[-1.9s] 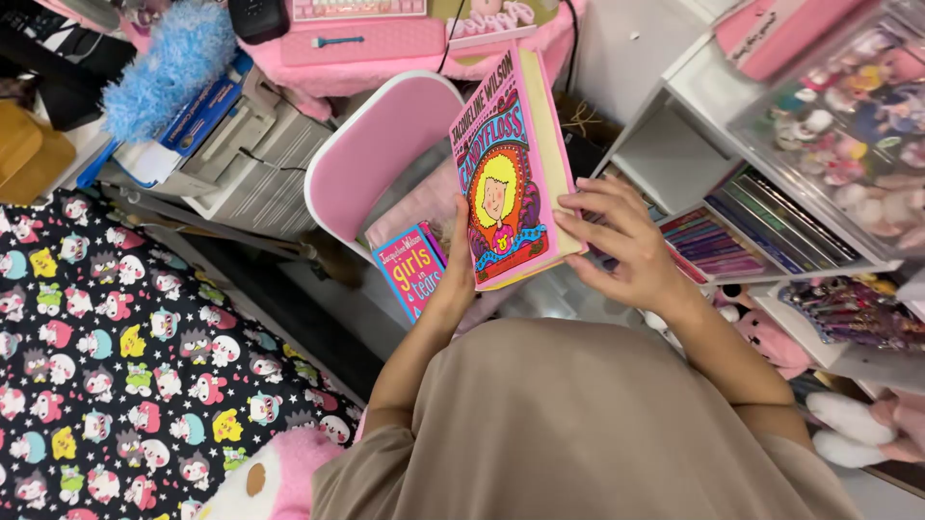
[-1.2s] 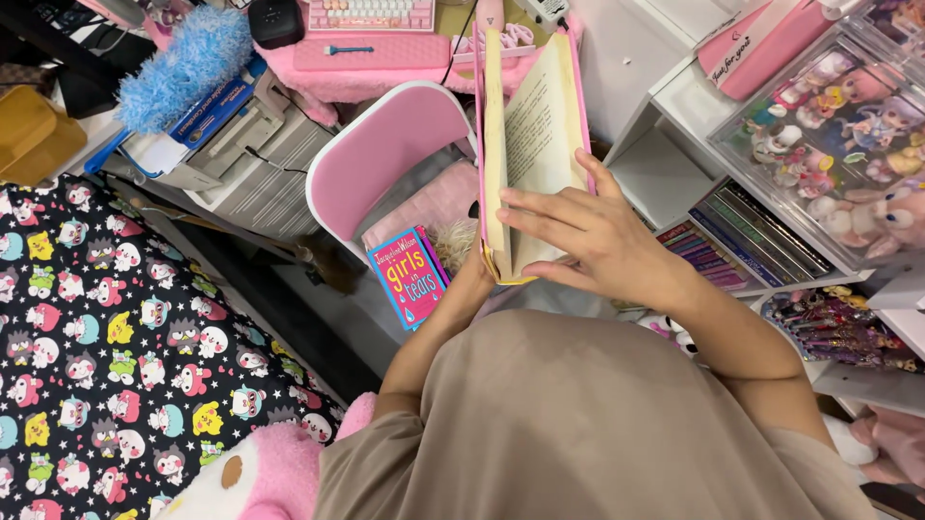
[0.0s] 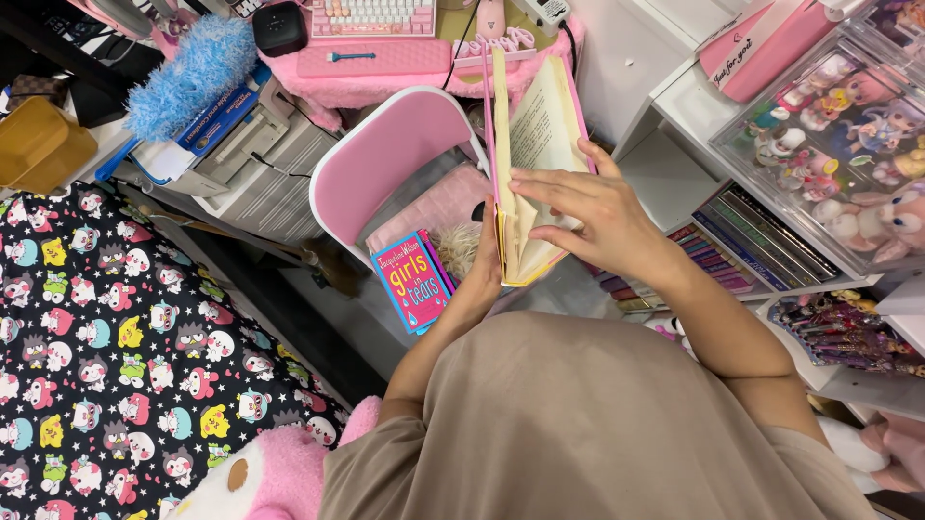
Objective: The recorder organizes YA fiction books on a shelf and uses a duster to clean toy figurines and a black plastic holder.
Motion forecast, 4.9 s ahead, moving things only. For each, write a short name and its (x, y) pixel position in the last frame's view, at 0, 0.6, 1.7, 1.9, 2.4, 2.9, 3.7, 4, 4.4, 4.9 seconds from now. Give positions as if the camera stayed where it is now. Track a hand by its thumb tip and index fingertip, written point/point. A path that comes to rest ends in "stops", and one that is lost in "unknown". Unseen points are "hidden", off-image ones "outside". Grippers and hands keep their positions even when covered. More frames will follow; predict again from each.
pink Candyfloss book: (538, 166) (537, 178) (524, 167) (547, 177) (566, 226) (512, 268) (383, 340) (391, 335) (389, 324) (400, 318)
cream feather duster with yellow handle: (458, 248) (458, 248) (458, 248) (458, 248) (458, 248) (458, 248) (458, 248) (458, 248) (483, 316) (539, 306)
left hand: (486, 199)/(529, 194) (495, 196)/(538, 198) (502, 201)/(492, 183) (510, 207)/(498, 186) (546, 228)/(539, 214) (501, 280)/(493, 264) (359, 333)/(358, 327) (380, 328)/(374, 327) (411, 335)/(370, 312) (438, 338)/(420, 308)
right hand: (530, 238)/(515, 188) (534, 225)/(527, 166) (594, 221)/(590, 186) (606, 235)/(603, 197) (610, 250)/(600, 246) (543, 320)/(543, 310) (496, 338)/(499, 333) (483, 357)/(483, 356) (477, 347)/(476, 345) (539, 347)/(545, 340)

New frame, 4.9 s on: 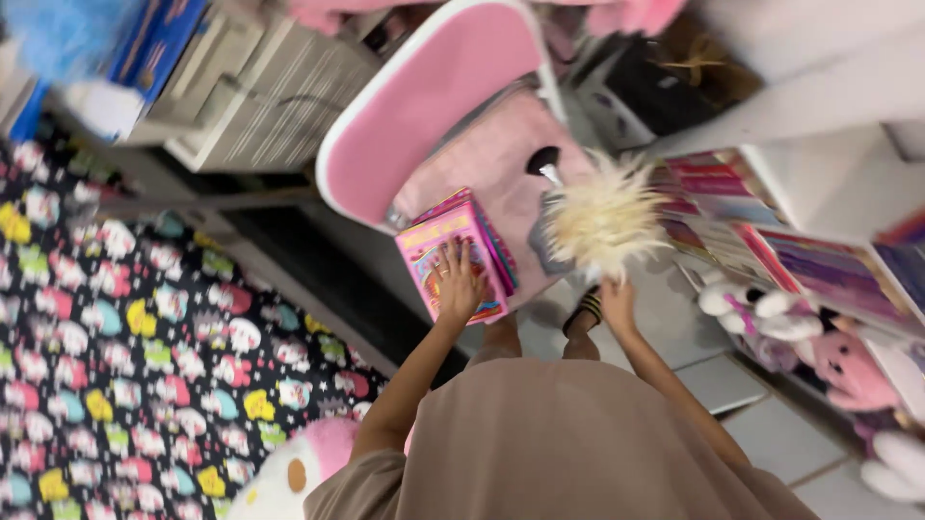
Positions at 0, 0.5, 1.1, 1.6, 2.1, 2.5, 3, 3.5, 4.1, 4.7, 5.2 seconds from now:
pink Candyfloss book: (451, 266) (438, 268) (438, 268) (438, 268) (438, 268) (438, 268) (438, 268) (438, 268) (433, 275) (443, 277) (518, 278)
cream feather duster with yellow handle: (604, 221) (770, 171) (734, 145) (764, 166) (786, 164) (790, 154) (767, 164) (616, 216) (519, 192) (503, 180) (503, 180)
left hand: (488, 271)/(465, 237) (577, 265)/(589, 226) (575, 265)/(586, 231) (578, 269)/(589, 238) (579, 265)/(589, 236) (579, 265)/(587, 236) (585, 264)/(592, 236) (568, 266)/(571, 237) (469, 277)/(444, 248) (439, 288)/(411, 287) (496, 285)/(484, 276)
right hand: (605, 271)/(610, 260) (723, 223)/(732, 209) (699, 209)/(718, 176) (730, 207)/(725, 212) (752, 202)/(749, 202) (785, 172)/(791, 163) (755, 185)/(776, 149) (633, 253)/(631, 231) (527, 240)/(525, 228) (475, 284)/(481, 256) (550, 284)/(546, 268)

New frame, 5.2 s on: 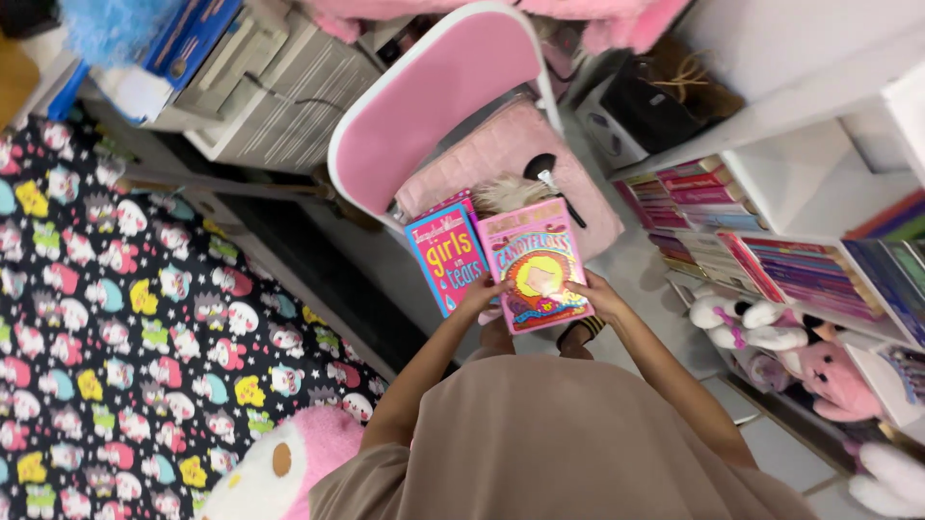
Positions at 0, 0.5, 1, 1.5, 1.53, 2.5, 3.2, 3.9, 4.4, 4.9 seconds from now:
pink Candyfloss book: (536, 267) (700, 223) (797, 132) (823, 85) (824, 84) (829, 60) (809, 100) stops
pink and blue Girls in Tears book: (449, 259) (449, 259) (449, 259) (449, 259) (449, 259) (449, 259) (449, 259) (475, 242) (506, 228) (532, 224)
pink Little Darlings book: hidden hidden hidden hidden hidden hidden hidden hidden (459, 240) (487, 256)
left hand: (512, 279)/(500, 272) (662, 252)/(660, 236) (738, 173)/(736, 157) (778, 130)/(772, 110) (780, 125)/(773, 106) (788, 92)/(764, 87) (659, 171)/(647, 165) (474, 262)/(453, 260) (490, 259)/(462, 251) (494, 263)/(480, 259)
right hand: (565, 283)/(560, 269) (688, 253)/(750, 243) (695, 206)/(768, 158) (731, 156)/(810, 109) (736, 148)/(814, 105) (771, 92)/(825, 59) (713, 141)/(791, 105) (550, 245)/(549, 214) (539, 244)/(538, 239) (563, 242)/(559, 240)

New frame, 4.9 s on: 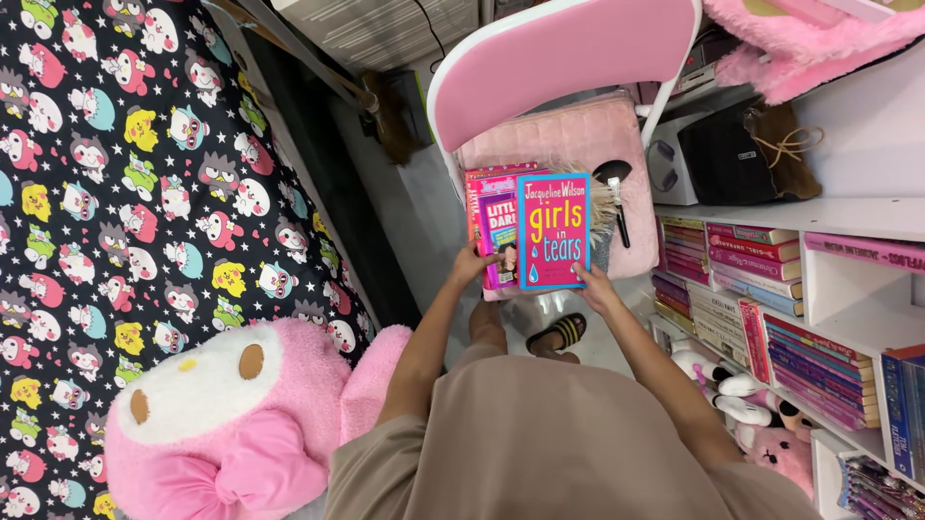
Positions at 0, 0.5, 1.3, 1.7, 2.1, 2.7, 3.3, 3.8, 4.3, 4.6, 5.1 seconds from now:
pink Candyfloss book: (867, 253) (867, 253) (867, 253) (867, 253) (867, 253) (893, 217) (882, 264) stops
pink and blue Girls in Tears book: (554, 231) (544, 222) (495, 206) stops
pink Little Darlings book: (500, 243) (443, 227) (644, 300) (785, 349) (882, 288) (914, 249) (904, 254) (877, 259) stops
left hand: (505, 253)/(491, 242) (428, 249)/(416, 244) (595, 324)/(588, 299) (687, 324)/(690, 300) (773, 263)/(787, 235) (839, 251)/(841, 229) (840, 256)/(853, 242) (807, 252)/(830, 234) (789, 257)/(814, 233) (784, 264)/(807, 236) (762, 267)/(776, 242)
right hand: (575, 261)/(570, 258) (564, 252)/(562, 245) (642, 296)/(651, 273) (769, 346)/(797, 333) (834, 287)/(872, 276) (831, 254)/(893, 261) (820, 242)/(881, 245) (791, 248)/(853, 252) (786, 250)/(842, 251) (792, 246)/(850, 254) (763, 260)/(839, 270)

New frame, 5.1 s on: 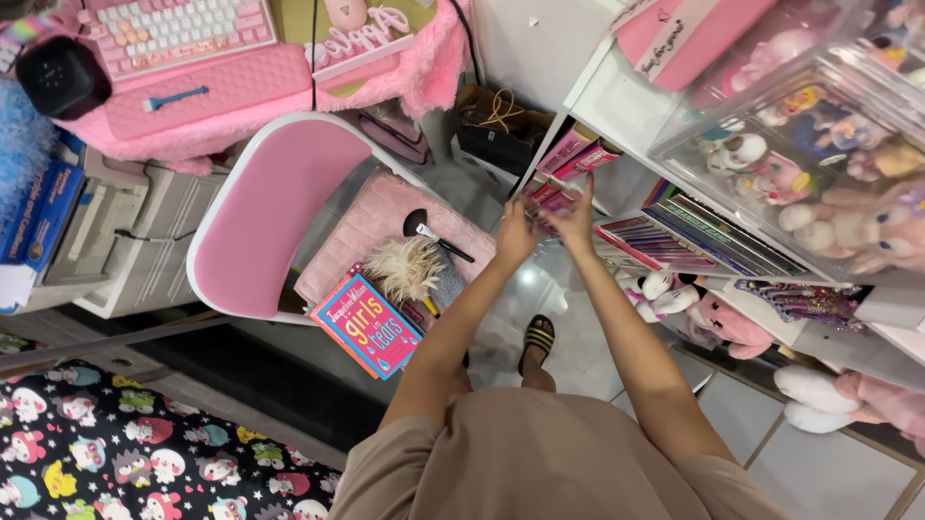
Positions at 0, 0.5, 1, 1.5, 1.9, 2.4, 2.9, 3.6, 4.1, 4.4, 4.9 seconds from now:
pink and blue Girls in Tears book: (370, 326) (379, 353) (418, 327) (432, 325) (431, 333) (433, 335) (429, 333) (396, 354) stops
pink Little Darlings book: (585, 160) (593, 217) stops
pink Rent a Bridesmaid book: hidden hidden (359, 309) (359, 309) (360, 342) (368, 357) (317, 417) (503, 349) (580, 301) (593, 267) (615, 238)
orange Kiss book: (338, 335) (338, 335) (369, 345) (392, 344) (393, 350) (403, 347) (402, 344) (367, 353) stops
left hand: (538, 221)/(527, 199) (354, 371)/(328, 375) (380, 368)/(362, 370) (367, 376)/(370, 376) (379, 376)/(374, 369) (385, 381)/(378, 381) (329, 446)/(318, 463) (474, 398)/(454, 388) (553, 342)/(531, 315) (568, 305)/(549, 291) (591, 242)/(580, 217)
right hand: (541, 212)/(594, 171) (448, 346)/(446, 295) (430, 359)/(431, 341) (438, 355)/(439, 346) (444, 375)/(441, 351) (439, 354)/(438, 333) (443, 345)/(449, 319) (561, 310)/(531, 300) (644, 253)/(621, 237) (630, 239)/(640, 218) (567, 254)/(630, 220)

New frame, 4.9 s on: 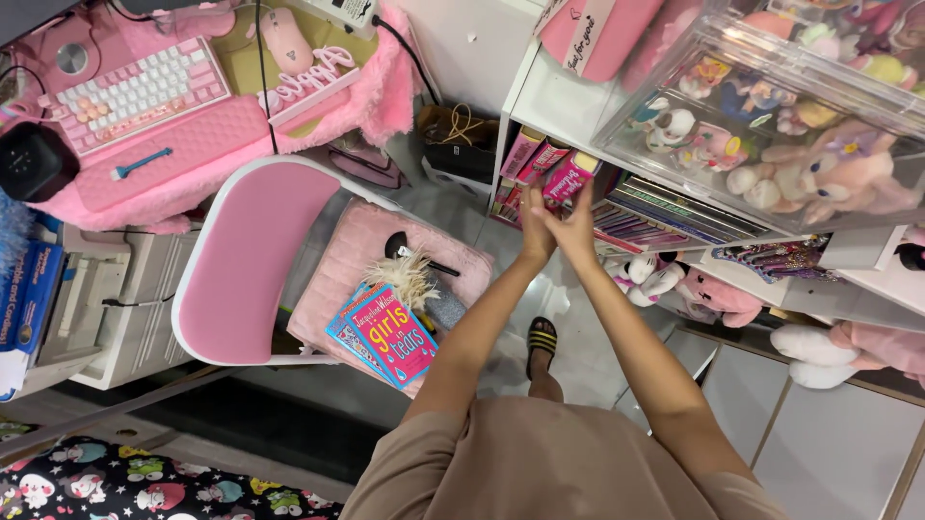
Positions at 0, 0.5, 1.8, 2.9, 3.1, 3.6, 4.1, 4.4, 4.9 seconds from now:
pink and blue Girls in Tears book: (392, 335) (392, 335) (392, 335) (388, 367) (400, 367) (423, 359) (439, 354) (441, 357) (440, 346)
pink Rent a Bridesmaid book: (568, 181) (570, 164) (568, 168) (562, 243) stops
orange Kiss book: (363, 329) (363, 329) (363, 329) (363, 329) (363, 329) (395, 363) (411, 364) (412, 368) (414, 357)
light blue illustrated book: (351, 338) (351, 338) (351, 338) (351, 338) (351, 338) (351, 338) (386, 380) (383, 383) (384, 375)
left hand: (555, 197)/(541, 176) (554, 202)/(538, 181) (543, 225)/(530, 194) (415, 357)/(392, 340) (385, 390)/(356, 386) (411, 392)/(399, 386) (410, 401)/(398, 404) (414, 393)/(405, 397) (410, 391)/(406, 400)
right hand: (533, 210)/(586, 169) (540, 182)/(555, 161) (540, 194)/(573, 161) (483, 335)/(485, 293) (461, 363)/(449, 323) (457, 365)/(460, 334) (459, 367)/(461, 353) (458, 365)/(462, 351) (460, 354)/(460, 351)

